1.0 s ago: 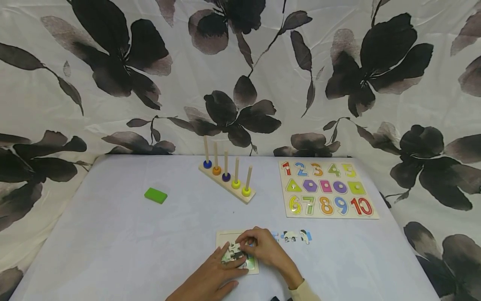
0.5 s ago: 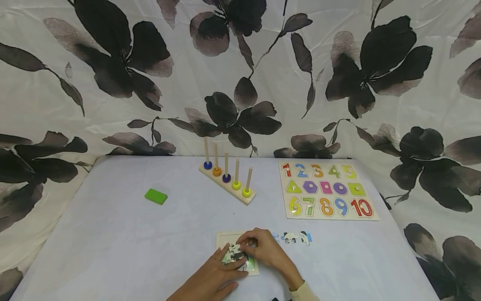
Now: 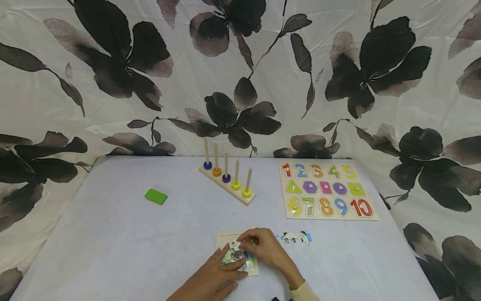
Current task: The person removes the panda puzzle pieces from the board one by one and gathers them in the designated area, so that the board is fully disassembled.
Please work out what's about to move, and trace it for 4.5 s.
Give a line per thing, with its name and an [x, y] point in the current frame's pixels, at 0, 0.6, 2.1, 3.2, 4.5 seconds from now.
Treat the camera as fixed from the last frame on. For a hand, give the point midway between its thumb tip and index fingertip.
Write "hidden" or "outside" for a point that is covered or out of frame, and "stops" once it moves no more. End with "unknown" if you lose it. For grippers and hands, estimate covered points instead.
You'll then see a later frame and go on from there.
white panda body puzzle piece: [237, 248] [253, 241] [294, 255] [293, 254] [293, 259]
right hand: [232, 243] [249, 236] [288, 249] [289, 248] [267, 239]

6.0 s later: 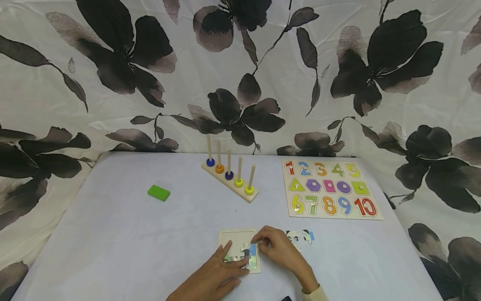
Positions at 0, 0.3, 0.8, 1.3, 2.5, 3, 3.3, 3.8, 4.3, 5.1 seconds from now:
blue-edged panda arm puzzle piece: [250, 250] [251, 250] [250, 250] [251, 248] [284, 241] [300, 245] [307, 248] [312, 253] stops
right hand: [250, 243] [248, 243] [244, 244] [245, 242] [279, 235] [294, 238] [301, 240] [308, 245] stops

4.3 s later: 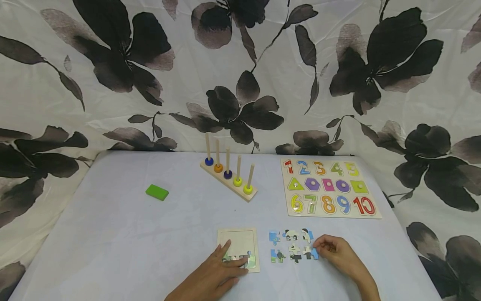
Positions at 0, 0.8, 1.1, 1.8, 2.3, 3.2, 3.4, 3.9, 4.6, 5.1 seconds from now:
right hand: [307, 246] [306, 246] [305, 246] [296, 234] [272, 230] [223, 244] stops

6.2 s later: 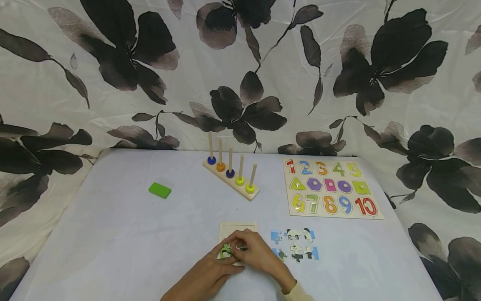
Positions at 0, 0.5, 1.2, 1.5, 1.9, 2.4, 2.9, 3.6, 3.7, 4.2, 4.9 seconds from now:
green corner panda puzzle piece: [226, 252] [227, 251] [242, 243] [263, 239] [281, 251] [283, 273] [282, 277] stops
left hand: [233, 269] [234, 270] [232, 272] [232, 272] [233, 271] [225, 254] [220, 252] [222, 255] [222, 255] [237, 268] [241, 270]
right hand: [221, 245] [224, 247] [241, 237] [260, 234] [279, 246] [279, 265] [277, 270] [277, 267] [277, 267] [264, 249] [235, 242]

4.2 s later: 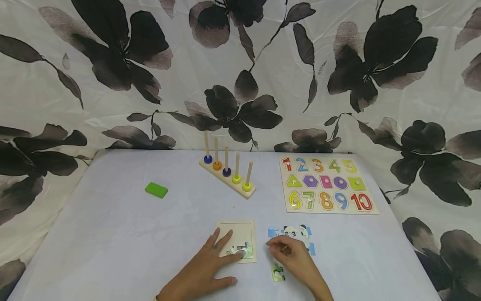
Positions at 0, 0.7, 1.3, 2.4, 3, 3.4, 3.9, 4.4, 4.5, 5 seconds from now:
right hand: [261, 246] [232, 240] [233, 244] [236, 242] [236, 241] [236, 241] [235, 245] stops

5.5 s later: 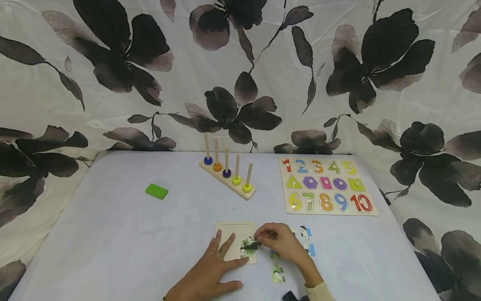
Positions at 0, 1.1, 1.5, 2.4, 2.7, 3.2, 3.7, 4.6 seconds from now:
black panda legs puzzle piece: [251, 244] [295, 267] [297, 273] [297, 273] [296, 273] [296, 273] [295, 275] hidden
right hand: [250, 237] [291, 258] [293, 265] [291, 263] [291, 262] [290, 261] [259, 248] [241, 247]

